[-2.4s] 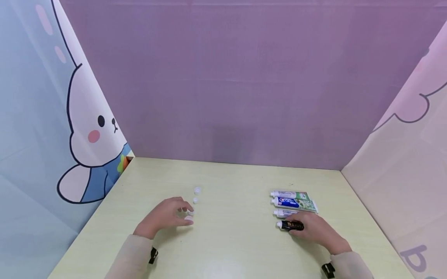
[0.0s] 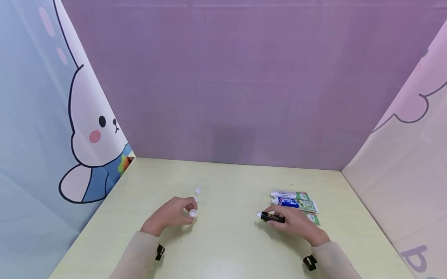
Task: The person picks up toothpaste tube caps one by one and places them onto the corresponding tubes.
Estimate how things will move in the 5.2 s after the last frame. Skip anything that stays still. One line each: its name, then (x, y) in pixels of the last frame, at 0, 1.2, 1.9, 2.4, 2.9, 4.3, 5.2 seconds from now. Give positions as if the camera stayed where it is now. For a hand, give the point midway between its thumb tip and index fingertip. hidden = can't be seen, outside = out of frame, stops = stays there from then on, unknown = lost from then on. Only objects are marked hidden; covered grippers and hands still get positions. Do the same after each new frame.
black toothpaste tube: (279, 219) (266, 215) (257, 215) (253, 214) stops
white toothpaste cap: (193, 213) (208, 209) (217, 208) (224, 208) (228, 209) stops
left hand: (192, 216) (209, 210) (218, 209) (224, 210) (229, 212) (230, 212) (228, 207)
right hand: (265, 219) (254, 218) (246, 217) (242, 216) stops

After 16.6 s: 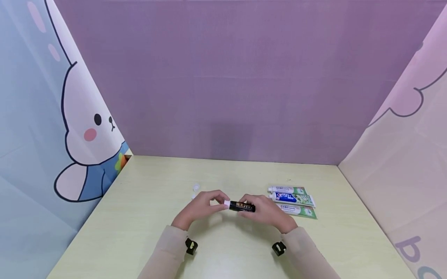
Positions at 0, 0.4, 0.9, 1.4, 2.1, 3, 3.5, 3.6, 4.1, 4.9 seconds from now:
black toothpaste tube: (249, 208) (248, 208) (248, 208) (246, 209) (241, 212) (237, 215) stops
white toothpaste cap: (227, 204) (226, 205) (226, 205) (225, 205) (218, 206) (213, 212) stops
left hand: (227, 205) (226, 207) (227, 206) (227, 208) (220, 209) (216, 215) stops
right hand: (237, 211) (237, 212) (236, 213) (236, 213) (246, 217) stops

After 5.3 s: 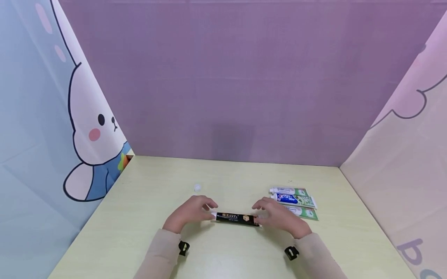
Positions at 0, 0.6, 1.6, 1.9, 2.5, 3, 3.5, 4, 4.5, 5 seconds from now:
white and green toothpaste tube: (296, 210) (296, 210) (296, 210) (292, 209) (292, 209) (292, 210) (292, 208) (290, 207) (285, 208) (282, 207)
left hand: (214, 213) (210, 208) (196, 206) (193, 204) stops
right hand: (252, 216) (270, 209) (284, 211) (287, 212) (287, 213) (287, 212) (285, 212) (283, 212) (281, 211) (279, 210)

